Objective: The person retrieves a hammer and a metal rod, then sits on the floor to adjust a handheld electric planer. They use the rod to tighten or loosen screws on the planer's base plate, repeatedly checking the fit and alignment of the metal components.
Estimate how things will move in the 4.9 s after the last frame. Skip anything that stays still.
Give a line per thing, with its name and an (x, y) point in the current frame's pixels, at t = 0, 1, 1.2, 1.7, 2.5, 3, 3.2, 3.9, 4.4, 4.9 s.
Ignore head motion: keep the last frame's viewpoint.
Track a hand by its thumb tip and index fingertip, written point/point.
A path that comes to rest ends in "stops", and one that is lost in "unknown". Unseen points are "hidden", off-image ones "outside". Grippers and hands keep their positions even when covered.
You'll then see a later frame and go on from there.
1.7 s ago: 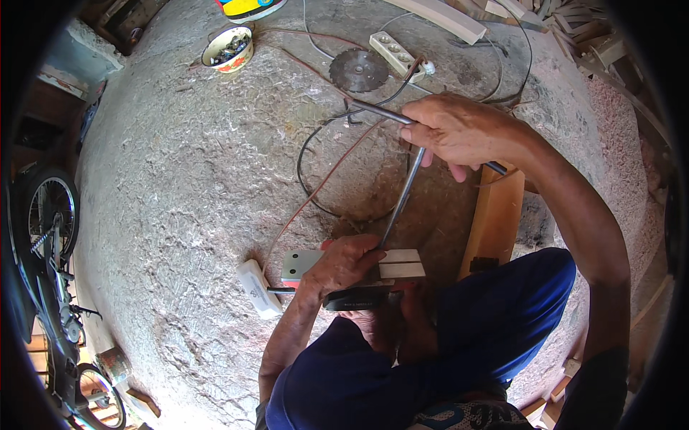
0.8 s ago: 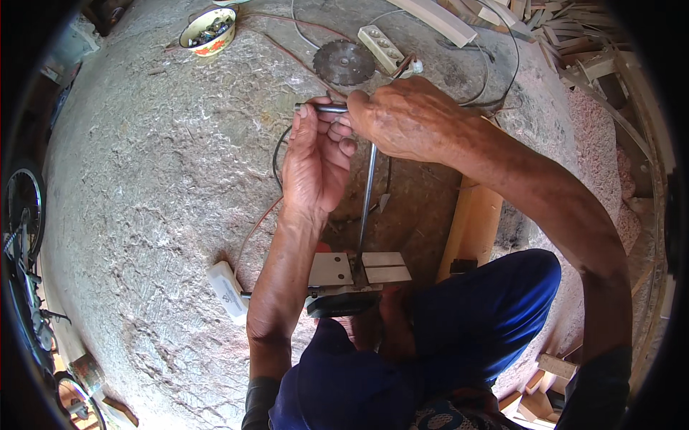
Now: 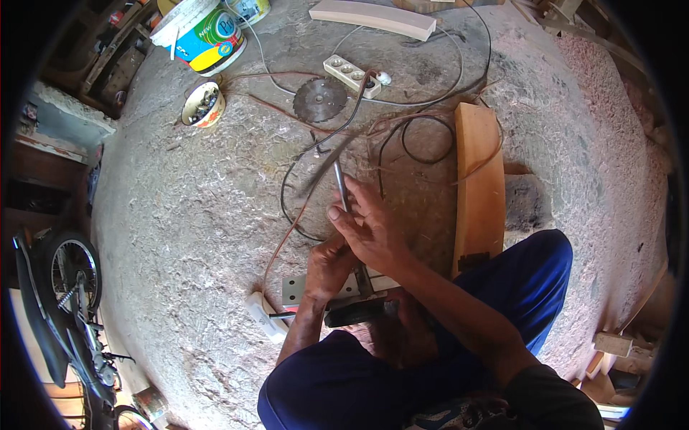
metal T-handle socket wrench: (340, 181) (325, 185) (332, 190) (321, 192) (322, 193) (328, 189) (327, 188) (345, 204) (351, 207) (368, 204)
left hand: (359, 250)/(357, 247) (360, 263)/(352, 255) (362, 258)/(355, 252) (361, 262)/(357, 256) (363, 266)/(357, 257) (359, 279)/(359, 265) (358, 278)/(357, 263) (357, 252)/(359, 241) (367, 278)/(372, 269) (370, 281)/(377, 268)
right hand: (330, 213)/(338, 174) (319, 233)/(321, 196) (314, 234)/(318, 197) (310, 237)/(314, 201) (309, 224)/(307, 193) (312, 214)/(313, 185) (321, 214)/(318, 196) (309, 182)/(300, 132) (319, 189)/(343, 174) (344, 175)/(370, 185)

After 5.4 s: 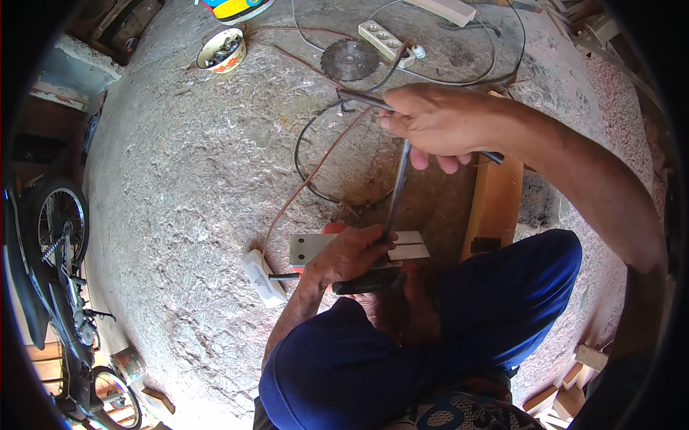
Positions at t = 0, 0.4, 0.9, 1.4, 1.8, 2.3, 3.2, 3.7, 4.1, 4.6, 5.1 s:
metal T-handle socket wrench: (403, 167) (404, 169) (429, 172) (434, 174) (424, 191) (414, 168) (402, 165) (401, 167) (405, 166) (459, 168) (506, 164)
left hand: (389, 247)/(393, 238) (365, 165)/(377, 153) (375, 100)/(404, 100) (377, 102)/(410, 105) (397, 173)/(404, 147) (400, 229)/(399, 218) (392, 246)/(387, 233) (397, 244)/(387, 233) (399, 246)/(387, 233) (386, 261)/(383, 251) (382, 218)/(381, 213)
right hand: (391, 124)/(413, 141) (399, 137)/(408, 123) (434, 135)/(442, 130) (439, 136)/(450, 122) (415, 142)/(423, 131) (395, 184)/(412, 145) (386, 193)/(397, 159) (387, 194)/(394, 155) (389, 191)/(395, 152) (446, 161)/(423, 156) (504, 142)/(489, 122)

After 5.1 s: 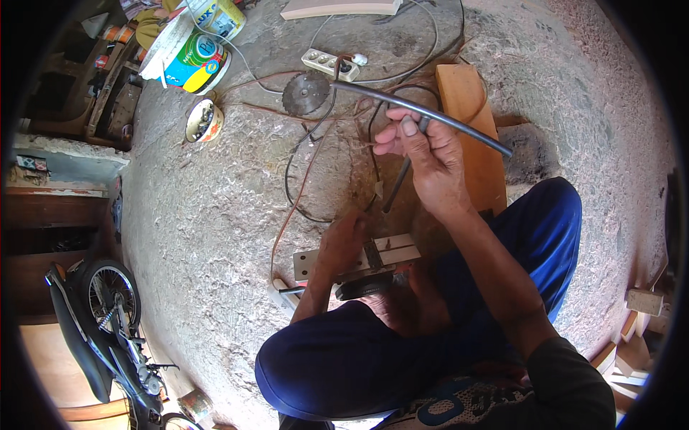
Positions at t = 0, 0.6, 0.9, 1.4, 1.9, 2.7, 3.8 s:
metal T-handle socket wrench: (415, 145) (418, 152) (423, 152) (427, 165) stops
left hand: (364, 227)/(364, 222) (369, 242)/(371, 238) (370, 243)/(369, 239) (369, 238)/(369, 236) (368, 240)/(369, 238) (367, 239)/(371, 235) (372, 267)/(373, 264)
right hand: (405, 125)/(386, 114) (410, 130)/(400, 124) (416, 130)/(407, 124) (435, 139)/(431, 135) (407, 193)/(410, 187) (377, 279)/(377, 240) (372, 239)/(374, 238)

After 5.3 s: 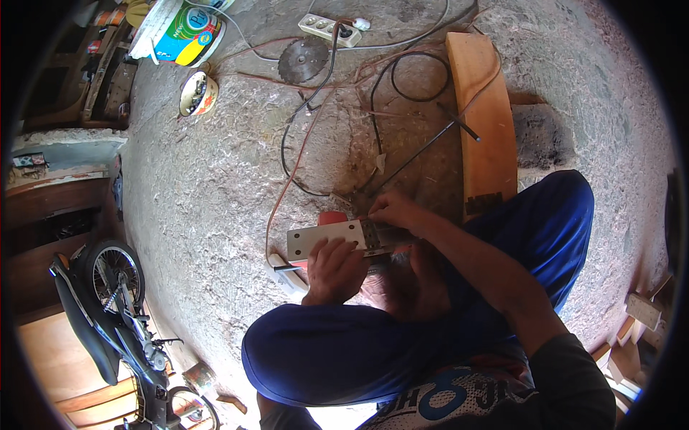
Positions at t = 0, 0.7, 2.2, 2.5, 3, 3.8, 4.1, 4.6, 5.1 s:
red electric planer with metal base: (351, 239) (347, 241) (339, 239) (338, 241) (352, 231) (347, 229) (347, 223) (337, 212) (183, 204)
narrow metal planer blade plate: (370, 234) (370, 234) (354, 233) (354, 241) hidden hidden hidden (345, 206) (178, 171)
left hand: (367, 262)/(363, 253) (371, 275)/(370, 262) (286, 257)/(283, 249) (290, 264)/(302, 246) (308, 261)/(328, 257) (320, 255)/(310, 240) (345, 229)/(329, 220) (314, 230)/(306, 223) (154, 258)/(175, 226)
right hand: (370, 217)/(370, 216) (364, 219)/(368, 216) (380, 215)/(378, 199) (378, 221)/(371, 207) (384, 212)/(383, 208) (357, 172)/(369, 178) (353, 159)/(361, 167) (396, 113)/(377, 119) (238, 122)/(218, 92)

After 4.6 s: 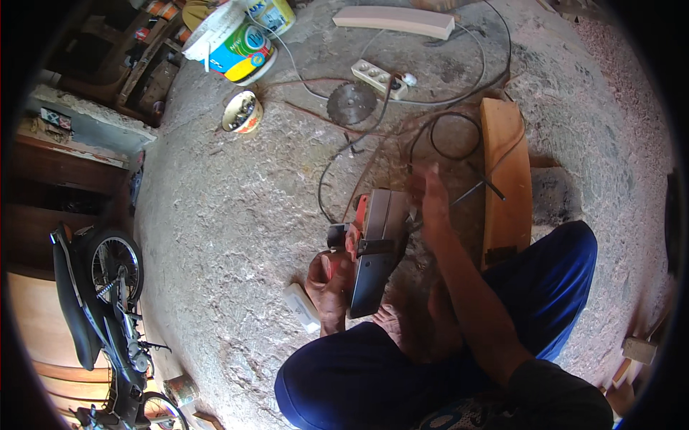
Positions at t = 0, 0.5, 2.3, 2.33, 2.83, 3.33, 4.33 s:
red electric planer with metal base: (369, 250) (280, 206) (280, 365) (282, 363) (342, 358) (367, 388) (375, 368)
narrow metal planer blade plate: (377, 246) (275, 174) (254, 322) (258, 321) (330, 319) (366, 358) (361, 369)
left hand: (346, 264)/(338, 257) (220, 252)/(240, 229) (263, 387)/(263, 364) (266, 386)/(265, 363) (324, 390)/(296, 359) (345, 416)/(300, 395) (342, 400)/(319, 397)
right hand: (432, 168)/(413, 171) (404, 153)/(334, 118) (267, 347)/(272, 304) (274, 345)/(275, 300) (376, 315)/(347, 281) (415, 356)/(372, 301) (420, 317)/(380, 271)

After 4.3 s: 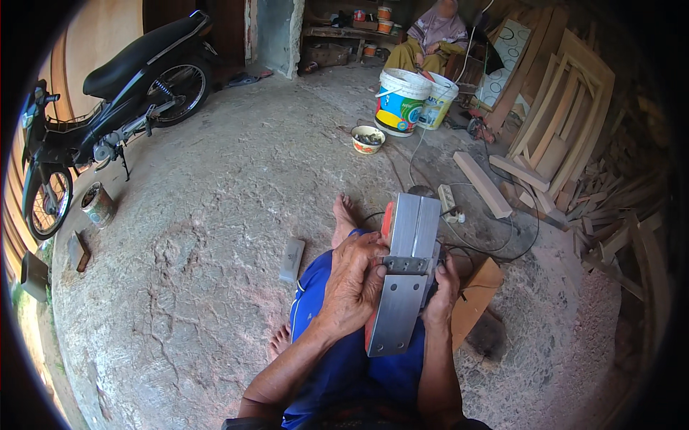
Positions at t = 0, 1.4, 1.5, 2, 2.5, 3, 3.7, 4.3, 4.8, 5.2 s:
narrow metal planer blade plate: (405, 264) (404, 268) (404, 269) (403, 272) stops
left hand: (385, 270)/(386, 253) (383, 272)/(383, 256) (384, 272)/(384, 256) (383, 276)/(382, 262) (380, 278)/(379, 265) (374, 288)/(379, 266) (365, 290)/(377, 273) (368, 294)/(382, 271) (366, 298)/(382, 282) (371, 293)/(382, 279)
right hand: (441, 266)/(433, 242) (440, 265)/(433, 245) (440, 263)/(433, 245) (440, 268)/(432, 248) (438, 267)/(432, 249) (428, 275)/(430, 265) (425, 276)/(427, 268) (428, 279)/(428, 269) (433, 276)/(435, 265) (423, 278)/(428, 266)

